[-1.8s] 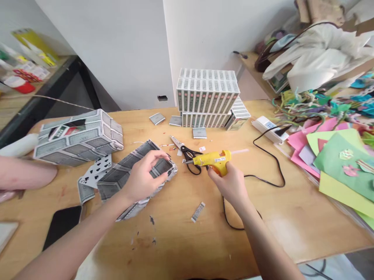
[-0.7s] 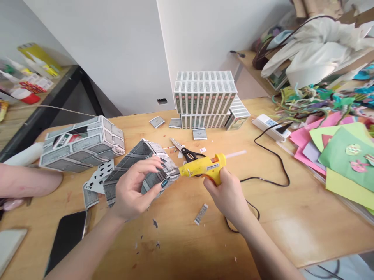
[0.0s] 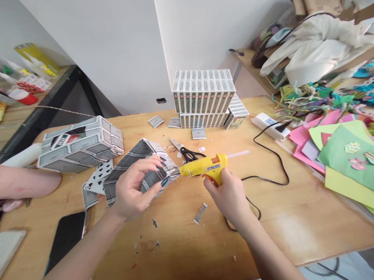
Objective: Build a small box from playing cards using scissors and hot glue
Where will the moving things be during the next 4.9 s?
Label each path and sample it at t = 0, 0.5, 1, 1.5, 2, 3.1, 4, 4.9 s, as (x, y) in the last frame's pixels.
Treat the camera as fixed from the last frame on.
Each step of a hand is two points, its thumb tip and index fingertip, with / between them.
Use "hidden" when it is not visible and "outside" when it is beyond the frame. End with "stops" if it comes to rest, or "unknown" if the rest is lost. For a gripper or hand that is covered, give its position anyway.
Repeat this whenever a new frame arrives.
yellow hot glue gun: (206, 166) (206, 166) (216, 163) (226, 162) (211, 163) (212, 162) (212, 172) (216, 173)
left hand: (159, 181)/(157, 173) (159, 180)/(157, 172) (163, 179)/(162, 170) (171, 179)/(175, 163) (174, 180)/(180, 159) (175, 180)/(178, 157) (175, 179)/(179, 166) (176, 179)/(179, 159)
right hand: (210, 176)/(221, 183) (210, 175)/(219, 182) (210, 172)/(224, 183) (220, 170)/(233, 179) (216, 170)/(221, 167) (215, 169)/(222, 170) (216, 180)/(219, 184) (220, 179)/(226, 185)

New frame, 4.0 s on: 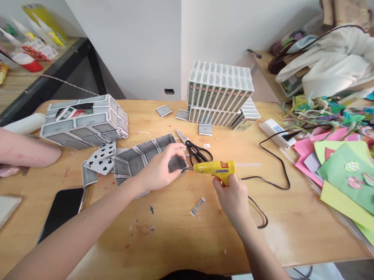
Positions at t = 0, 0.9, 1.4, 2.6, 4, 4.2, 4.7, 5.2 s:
yellow hot glue gun: (217, 168) (221, 169) (243, 165) (236, 160) (250, 165) stops
left hand: (179, 170)/(184, 157) (179, 170)/(186, 150) (181, 169)/(190, 154) (173, 162)/(180, 145) (177, 162)/(187, 151) stops
right hand: (218, 177)/(220, 181) (222, 177)/(227, 183) (231, 171)/(242, 182) (227, 167)/(239, 172) (191, 178)/(189, 170) (190, 177)/(188, 163) (185, 177)/(181, 160) (175, 188)/(179, 164)

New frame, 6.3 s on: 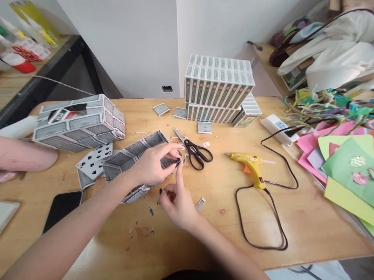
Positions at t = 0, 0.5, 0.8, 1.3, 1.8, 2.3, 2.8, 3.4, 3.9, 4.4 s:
left hand: (174, 163)/(183, 148) (172, 163)/(184, 154) (172, 163)/(184, 155) (173, 163)/(184, 155) (173, 163)/(184, 155) (172, 162)/(183, 154) (173, 162)/(182, 153) (172, 163)/(185, 153) (173, 162)/(184, 152) (173, 164)/(177, 157)
right hand: (162, 196)/(180, 163) (162, 197)/(179, 164) (162, 196)/(179, 164) (164, 196)/(180, 163) (164, 196)/(177, 163) (163, 195)/(181, 163) (171, 190)/(182, 160) (180, 174)/(179, 160) (183, 174)/(179, 162) (182, 177)/(178, 159)

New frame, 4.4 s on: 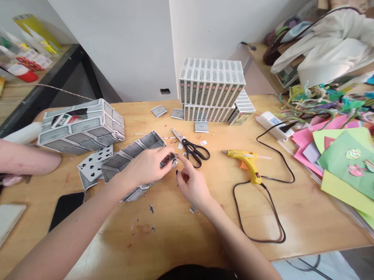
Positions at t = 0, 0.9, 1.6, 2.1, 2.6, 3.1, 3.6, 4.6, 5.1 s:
open playing-card box: (138, 164) (139, 164) (148, 153) (150, 158) (151, 175) (149, 177) (149, 177) (160, 175) (157, 179)
left hand: (171, 162)/(174, 156) (171, 163)/(174, 159) (161, 173)/(169, 163) (178, 170)/(186, 162) (187, 191)/(195, 185) (193, 192)/(197, 190) (173, 203)/(179, 191) (130, 158)/(136, 156) (120, 176)/(127, 168)
right hand: (180, 175)/(176, 158) (184, 170)/(181, 154) (182, 186)/(175, 165) (195, 180)/(184, 166) (207, 177)/(204, 171) (207, 170)/(210, 180) (228, 167)/(232, 160) (199, 169)/(199, 156) (186, 164)/(180, 148)

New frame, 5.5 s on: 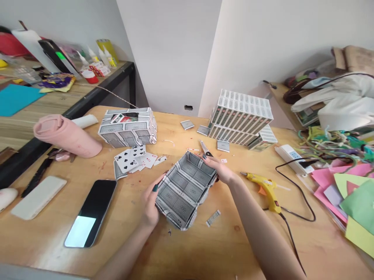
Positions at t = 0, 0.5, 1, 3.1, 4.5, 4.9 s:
open playing-card box: (185, 189) (183, 184) (190, 201) (188, 155) (187, 146) (187, 147)
black-handled scissors: (207, 153) (209, 151) (225, 160) (234, 173) stops
left hand: (155, 185)/(165, 175) (157, 179)/(162, 174) (159, 196)/(164, 183) (165, 147)/(172, 143) (161, 151)/(160, 137) (160, 150)/(162, 138)
right hand: (203, 158)/(192, 158) (217, 151)/(201, 152) (224, 160)/(212, 159) (205, 156)/(211, 130) (228, 139)/(220, 140) (223, 143)/(218, 139)

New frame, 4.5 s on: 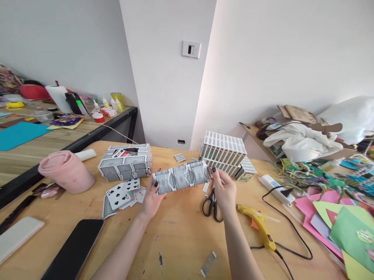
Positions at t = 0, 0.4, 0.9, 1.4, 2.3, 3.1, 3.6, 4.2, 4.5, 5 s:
open playing-card box: (181, 177) (181, 178) (182, 179) (182, 179) (183, 177) (184, 175) (182, 175) (177, 173) (172, 169) (171, 168)
left hand: (158, 183)/(157, 170) (157, 182)/(159, 171) (157, 183)/(159, 171) (156, 182)/(160, 171) (158, 182)/(160, 171) (160, 181)/(160, 170) (158, 181)/(159, 170) (152, 179)/(158, 171) (144, 177)/(154, 170) (142, 176)/(155, 167)
right hand: (214, 170)/(209, 172) (211, 173)/(207, 170) (213, 175)/(211, 175) (236, 170)/(236, 172) (183, 192)/(182, 197) (150, 233)/(153, 248) (211, 185)/(211, 189) (211, 178)/(208, 185) (247, 170)/(241, 172) (213, 191)/(206, 183)

